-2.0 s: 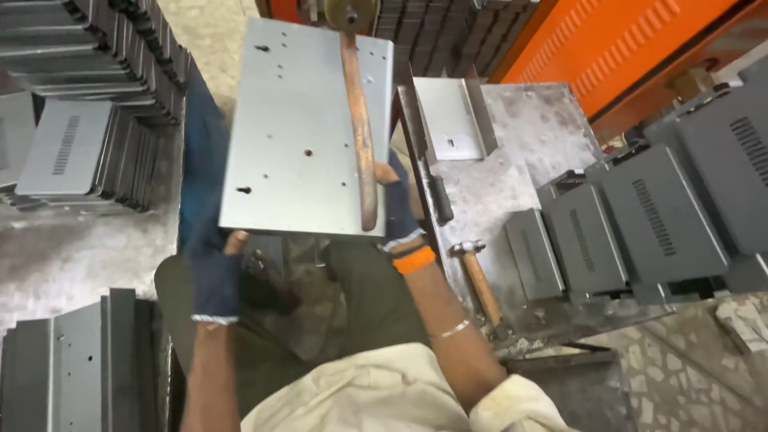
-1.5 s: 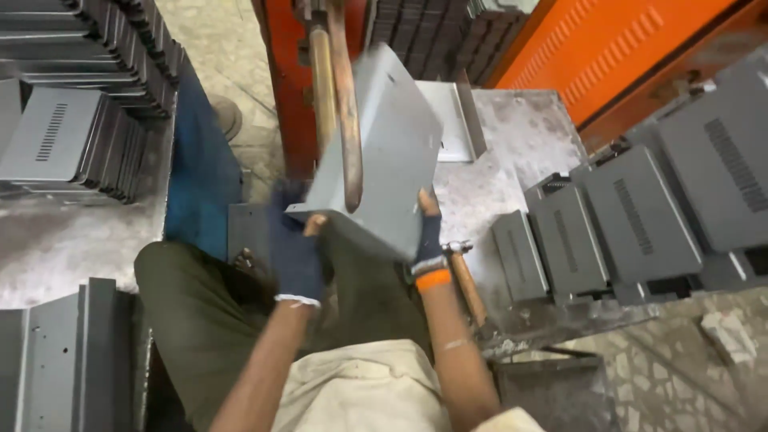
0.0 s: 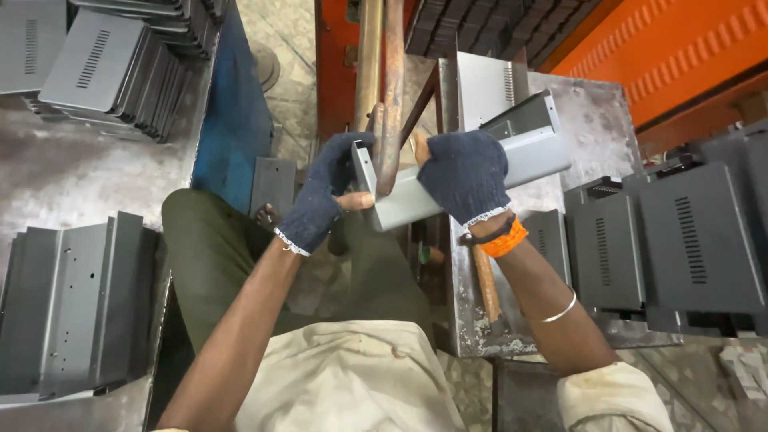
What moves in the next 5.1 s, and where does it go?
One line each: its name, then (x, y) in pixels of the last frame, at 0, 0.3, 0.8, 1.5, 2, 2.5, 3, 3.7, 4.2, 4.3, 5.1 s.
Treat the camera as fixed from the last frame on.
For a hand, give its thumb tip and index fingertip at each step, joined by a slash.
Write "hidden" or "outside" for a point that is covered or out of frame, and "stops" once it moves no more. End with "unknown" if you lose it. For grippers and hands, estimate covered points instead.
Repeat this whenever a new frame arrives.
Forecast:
grey metal housing with vented end: (462, 168) (463, 175) (455, 164) (382, 244) (383, 233) (284, 138) (280, 130) (286, 129) (285, 129) (283, 126) (302, 103)
left hand: (380, 200)/(366, 136) (373, 198)/(370, 140) (375, 183)/(366, 132) (249, 199)/(274, 183) (282, 193)/(288, 211) (351, 126)/(329, 139) (343, 113)/(327, 123) (342, 111)/(329, 109) (345, 113)/(331, 117) (345, 118)/(329, 125) (357, 105)/(340, 102)
right hand: (418, 146)/(429, 155) (436, 154)/(442, 166) (429, 143)/(427, 149) (422, 204)/(420, 237) (488, 204)/(479, 202) (379, 212)/(407, 146) (372, 203)/(402, 146) (379, 193)/(403, 146) (381, 203)/(402, 146) (374, 208)/(400, 149) (439, 139)/(405, 129)

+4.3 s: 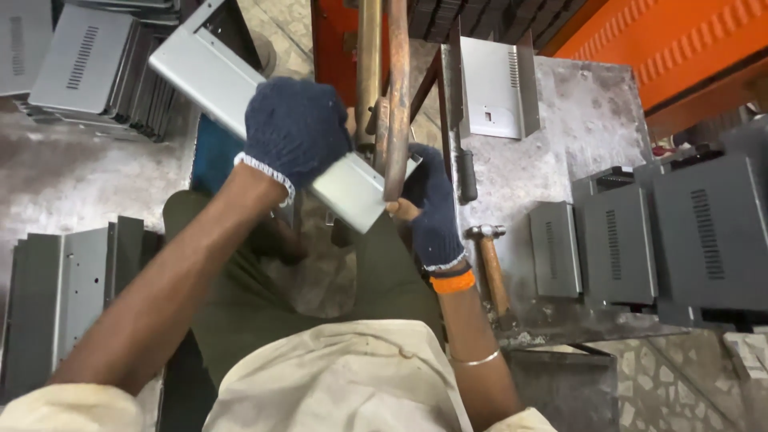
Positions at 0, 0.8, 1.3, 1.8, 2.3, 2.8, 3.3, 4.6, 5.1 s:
grey metal housing with vented end: (282, 130) (302, 105) (306, 103) (318, 215) outside outside outside hidden hidden
grey bent metal chassis with holes: (74, 300) (74, 300) (74, 300) (74, 300) hidden hidden hidden outside (164, 71)
grey vented end panel: (83, 58) (83, 58) (83, 58) (83, 58) (83, 58) (83, 58) (83, 58) (83, 58) (64, 30)
left hand: (346, 117)/(330, 125) (358, 104)/(340, 101) (360, 105)/(344, 109) (379, 174)/(343, 213) outside (614, 366)/(633, 352) (470, 274)/(482, 265) outside (59, 51)/(5, 25)
right hand: (379, 210)/(404, 148) (445, 138)/(409, 128) (446, 151)/(410, 137) (466, 182)/(439, 185) outside outside (604, 161)/(647, 138) (84, 199)/(72, 140) (191, 135)/(250, 98)

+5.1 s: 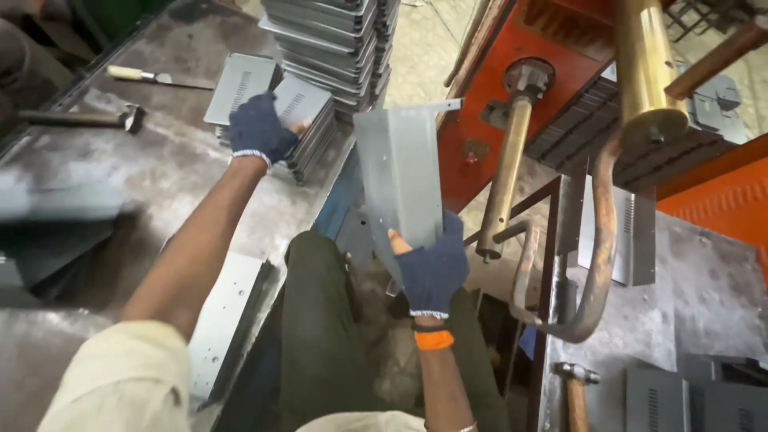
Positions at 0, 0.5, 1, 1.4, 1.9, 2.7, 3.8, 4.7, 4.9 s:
grey bent metal chassis with holes: (402, 186) (421, 165) (655, 156) outside (624, 339) (604, 328) (621, 295) (626, 289) (627, 286)
grey vented end panel: (294, 106) (284, 103) (286, 206) (382, 242) (416, 265) (457, 278) (479, 261) (482, 257) (480, 253)
left hand: (300, 128)/(275, 102) (275, 95)/(256, 88) (286, 199)/(334, 206) (396, 238)/(440, 263) (471, 321)/(470, 309) (485, 286)/(482, 298) (534, 345)/(489, 262) (531, 342)/(491, 261) (532, 364)/(490, 261)
right hand: (386, 229)/(438, 212) (398, 218)/(441, 210) (556, 241)/(624, 233) outside (623, 376)/(595, 353) (582, 372)/(575, 354) (605, 344)/(593, 328) (602, 337)/(597, 323) (610, 333)/(606, 316)

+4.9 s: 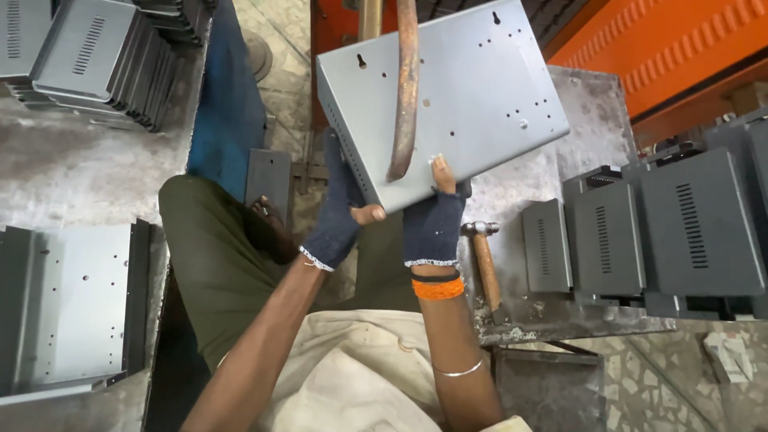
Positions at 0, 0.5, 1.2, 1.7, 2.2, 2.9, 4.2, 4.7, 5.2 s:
grey bent metal chassis with holes: (444, 106) (440, 89) (441, 86) (438, 123) (453, 112) (463, 100) (417, 88) (385, 80) (429, 92)
grey vented end panel: (344, 134) (344, 119) (349, 126) (405, 215) (418, 211) (421, 207) (392, 199) (358, 189) (393, 187)
left hand: (386, 212)/(328, 129) (393, 202)/(328, 118) (393, 200)/(335, 115) (344, 162)/(361, 126) (367, 156)/(379, 131) (370, 155)/(384, 133) (352, 180)/(333, 128) (312, 167)/(289, 122) (371, 164)/(329, 126)
right hand: (446, 159)/(444, 147) (444, 142)/(449, 135) (446, 144)/(446, 136) (489, 165)/(477, 161) (495, 171)/(485, 154) (508, 164)/(492, 150) (470, 141)/(456, 129) (438, 137)/(428, 123) (460, 153)/(464, 136)

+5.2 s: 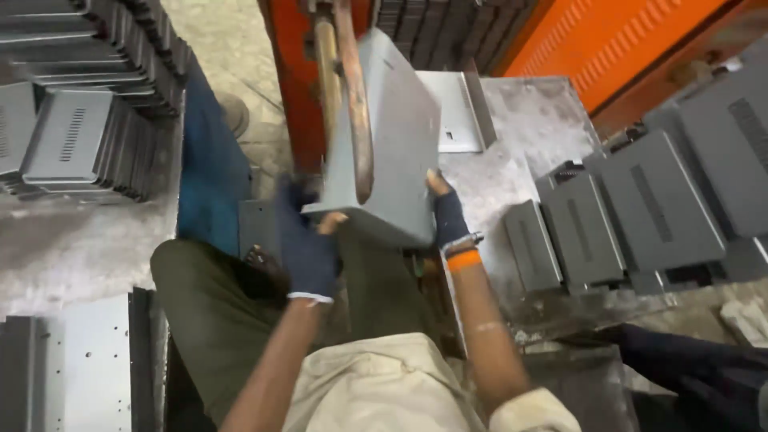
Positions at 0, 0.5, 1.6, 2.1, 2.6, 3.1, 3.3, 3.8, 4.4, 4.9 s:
grey bent metal chassis with holes: (384, 138) (403, 211) (430, 191) (418, 175) (420, 196) (394, 289) (337, 272) (269, 176) (269, 180) (271, 188)
grey vented end panel: (366, 228) (332, 213) (339, 212) (331, 208) (324, 231) (394, 282) (405, 275) hidden hidden hidden
left hand: (340, 211)/(296, 184) (357, 204)/(334, 155) (359, 227)/(341, 171) (350, 201)/(328, 161) (246, 200)/(291, 175) (289, 269)/(293, 277) (319, 217)/(302, 269) (311, 161)/(294, 159) (309, 155)/(296, 155) (315, 170)/(303, 168)
right hand: (424, 186)/(427, 169) (383, 165)/(394, 178) (393, 186)/(398, 179) (380, 160)/(387, 159) (376, 184)/(394, 198) (464, 230)/(458, 239) (477, 231)/(475, 215) (362, 235)/(377, 181) (362, 230)/(379, 181) (369, 243)/(381, 192)

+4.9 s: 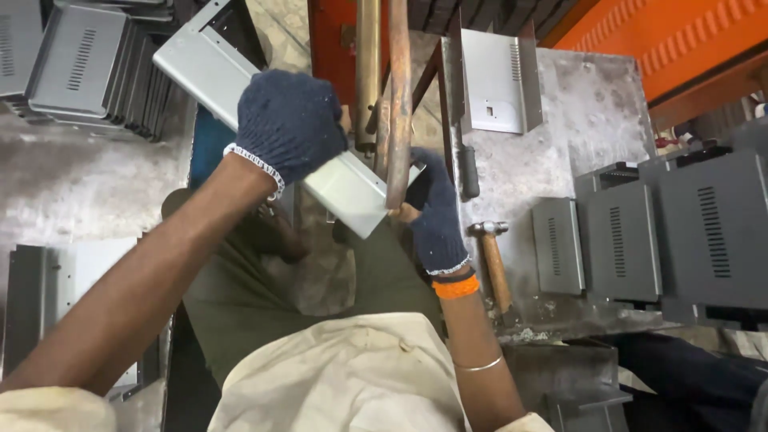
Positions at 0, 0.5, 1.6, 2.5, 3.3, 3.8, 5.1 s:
grey bent metal chassis with holes: (286, 132) (293, 109) (302, 223) (327, 229) outside outside hidden
ball-peen hammer with wooden handle: (494, 264) (494, 264) (483, 255) (490, 243) (479, 243) stops
grey bent metal chassis with holes: (74, 288) (74, 288) (74, 288) (74, 288) (74, 288) (74, 288) (220, 73)
left hand: (337, 115)/(323, 111) (344, 96)/(326, 93) (327, 170)/(311, 200) (350, 183)/(335, 211) (360, 309)/(382, 304) (107, 275)/(98, 256) (85, 73)/(79, 69)
right hand: (390, 207)/(409, 150) (441, 146)/(408, 125) (483, 251)/(480, 245) (482, 251)/(502, 226) outside (613, 168)/(618, 182) (213, 136)/(262, 107)

